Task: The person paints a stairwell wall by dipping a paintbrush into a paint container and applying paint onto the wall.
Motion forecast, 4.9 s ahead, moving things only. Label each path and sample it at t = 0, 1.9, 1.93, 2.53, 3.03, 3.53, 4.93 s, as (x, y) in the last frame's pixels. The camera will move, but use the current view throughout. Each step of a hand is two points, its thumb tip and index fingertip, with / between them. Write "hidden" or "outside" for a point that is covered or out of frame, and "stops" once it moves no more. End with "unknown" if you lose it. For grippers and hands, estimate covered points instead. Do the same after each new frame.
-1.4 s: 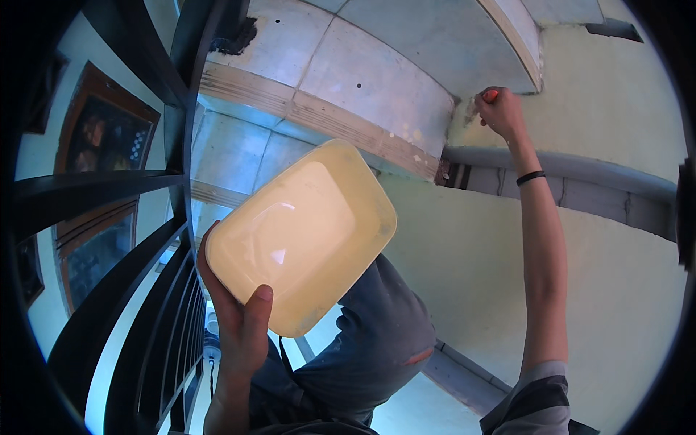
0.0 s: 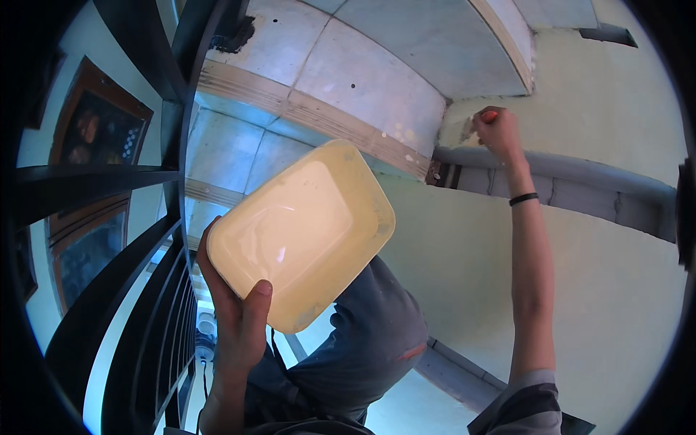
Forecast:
paintbrush with orange-tipped handle: (475, 123) (478, 99) (475, 100) (474, 101) (490, 102) (512, 105) (475, 103)
right hand: (478, 116)/(480, 124) (483, 91)/(486, 98) (480, 91)/(482, 98) (477, 91)/(480, 98) (491, 95)/(494, 102) (512, 96)/(513, 106) (480, 95)/(483, 105)

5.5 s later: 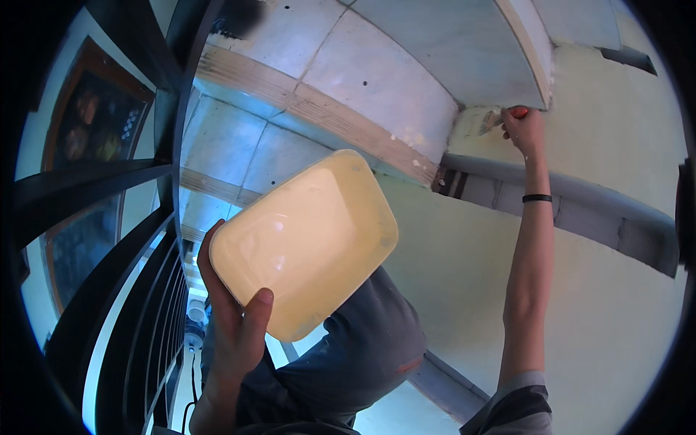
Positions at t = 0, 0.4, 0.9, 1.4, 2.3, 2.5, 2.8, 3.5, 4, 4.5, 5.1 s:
yellow plastic paint container: (304, 244) (299, 248) (288, 246) (285, 261) (299, 285) (293, 285) (297, 281) (268, 257) (269, 255) (269, 249) (284, 255)
paintbrush with orange-tipped handle: (499, 117) (517, 117) (573, 138) (579, 145) (537, 128) (539, 144) (576, 122) (622, 145) (585, 123) (491, 123) (637, 131)
left hand: (266, 292)/(219, 229) (248, 306)/(198, 240) (226, 310)/(177, 241) (231, 328)/(175, 255) (252, 343)/(198, 273) (249, 341)/(196, 273) (247, 339)/(192, 272) (216, 320)/(166, 253) (218, 318)/(166, 253) (220, 313)/(169, 253) (233, 318)/(182, 254)
right hand: (505, 109)/(507, 117) (525, 108)/(529, 118) (539, 102)/(540, 107) (584, 120)/(585, 127) (545, 119)/(547, 134) (550, 132)/(550, 145) (576, 111)/(577, 120) (594, 105)/(592, 108) (594, 104)/(594, 117) (457, 114)/(462, 120) (649, 92)/(646, 109)

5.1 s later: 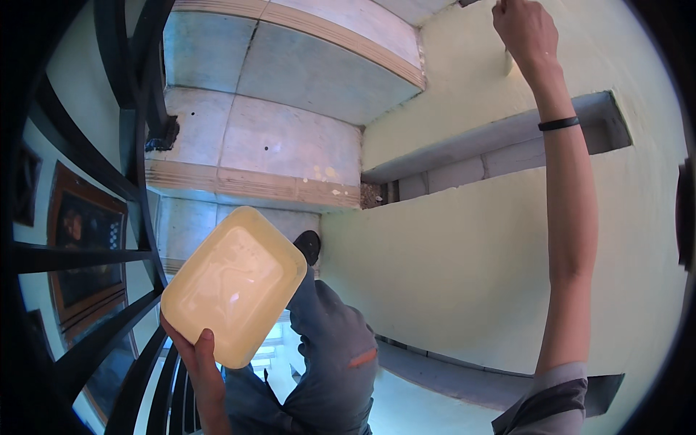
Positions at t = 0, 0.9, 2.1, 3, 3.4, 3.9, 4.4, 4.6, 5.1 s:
yellow plastic paint container: (233, 286) (239, 300) (271, 333) (324, 379) (341, 404) (368, 423) (413, 383) (432, 382) (444, 377)
paintbrush with orange-tipped handle: (508, 46) (516, 47) (467, 373) (395, 407) (400, 416) (425, 426) (464, 410) (472, 409) (474, 413)
left hand: (203, 333)/(168, 300) (206, 347)/(170, 308) (237, 357)/(207, 318) (299, 406)/(266, 372) (311, 426)/(275, 391) outside/(294, 413) (381, 411)/(338, 371) (396, 410)/(356, 366) (408, 406)/(377, 357)
right hand: (495, 1)/(506, 18) (507, 39)/(501, 42) (495, 381)/(479, 376) (410, 401)/(408, 397) (428, 406)/(418, 403) (458, 420)/(448, 418) (483, 421)/(478, 411) (483, 428)/(477, 417) (487, 433)/(484, 422)

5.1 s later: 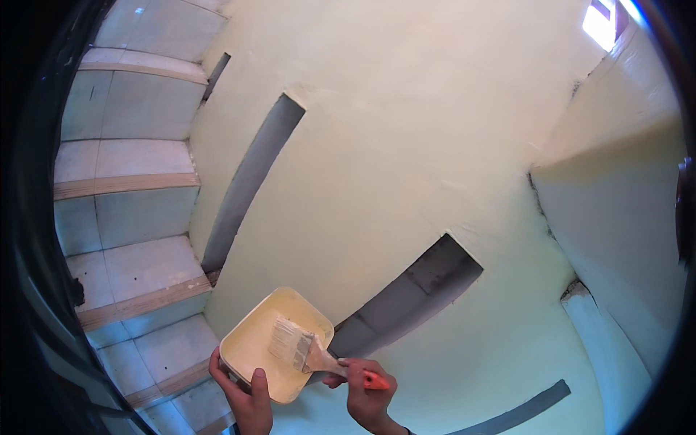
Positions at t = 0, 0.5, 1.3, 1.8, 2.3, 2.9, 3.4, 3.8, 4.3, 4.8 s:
yellow plastic paint container: (275, 345) (272, 345) (260, 319) (285, 321) (271, 325) (259, 309) (274, 280) (271, 303) (223, 352) (198, 365)
paintbrush with orange-tipped handle: (320, 358) (322, 349) (319, 326) (341, 335) (321, 340) (349, 297) (383, 207) (429, 85) (290, 233) (397, 55)
left hand: (259, 372)/(221, 349) (256, 372)/(214, 346) (246, 349)/(203, 322) (261, 348)/(225, 317) (259, 352)/(217, 323) (261, 324)/(214, 295) (274, 288)/(221, 265) (267, 318)/(216, 290) (213, 383)/(173, 352) (184, 398)/(150, 372)
right hand: (356, 368)/(346, 362) (361, 349)/(347, 348) (372, 329)/(349, 327) (380, 344)/(364, 336) (367, 337)/(350, 336) (403, 283)/(380, 288) (440, 184)/(418, 193) (442, 38)/(445, 59) (260, 243)/(279, 241) (373, 51)/(382, 60)

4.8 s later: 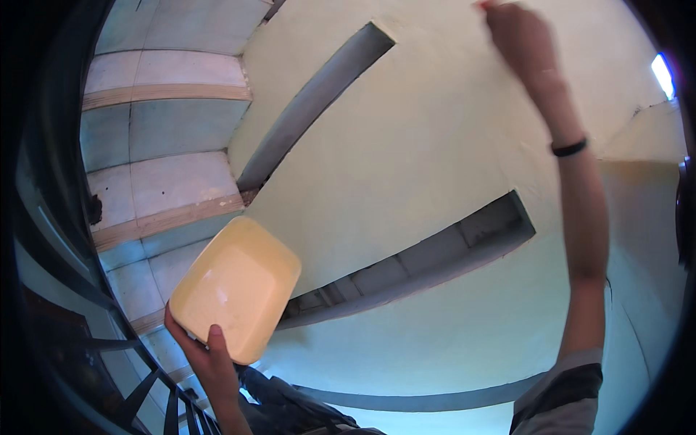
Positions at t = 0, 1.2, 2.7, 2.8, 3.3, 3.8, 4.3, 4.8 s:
yellow plastic paint container: (235, 289) (225, 303) (263, 305) (265, 307) (253, 324) (243, 323) (241, 321) (236, 325)
paintbrush with orange-tipped handle: (500, 22) (415, 36) (590, 41) (587, 48) (408, 172) (411, 141) outside (412, 88)
left hand: (214, 329)/(174, 299) (204, 346)/(166, 316) (237, 343)/(198, 312) (239, 345)/(200, 314) (231, 368)/(191, 324) (220, 367)/(179, 328) (220, 369)/(177, 329) (216, 368)/(175, 335)
right hand: (480, 11)/(485, 21) (391, 24)/(397, 28) (559, 23)/(565, 36) (547, 33)/(555, 44) (407, 172)/(412, 168) (390, 148)/(398, 151) outside (405, 54)/(418, 70)

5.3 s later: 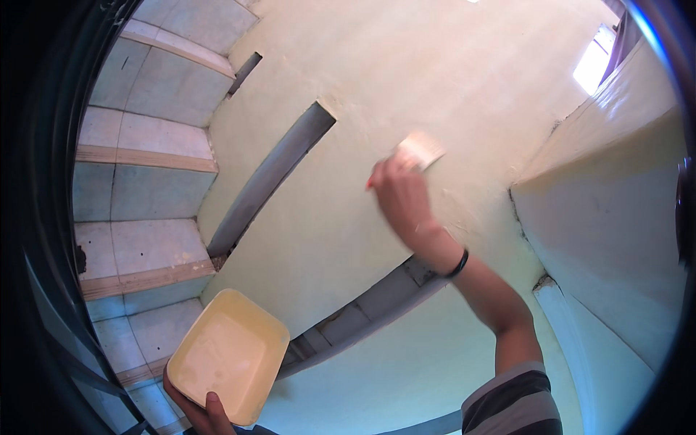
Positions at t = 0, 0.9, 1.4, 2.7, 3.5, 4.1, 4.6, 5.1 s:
yellow plastic paint container: (228, 357) (218, 362) (203, 363) (195, 371) hidden hidden (204, 363) (234, 358)
paintbrush with orange-tipped handle: (403, 162) (313, 218) (365, 93) (355, 206) (383, 150) (346, 140) (265, 239) (369, 251)
left hand: (211, 393)/(173, 366) (202, 405)/(163, 372) (189, 402)/(150, 376) (177, 412)/(141, 384) unknown
right hand: (383, 166)/(395, 164) (289, 229)/(299, 229) (350, 90)/(356, 97) (356, 195)/(360, 196) (368, 138)/(377, 145) (333, 115)/(344, 126) (266, 242)/(274, 241) (352, 265)/(365, 265)

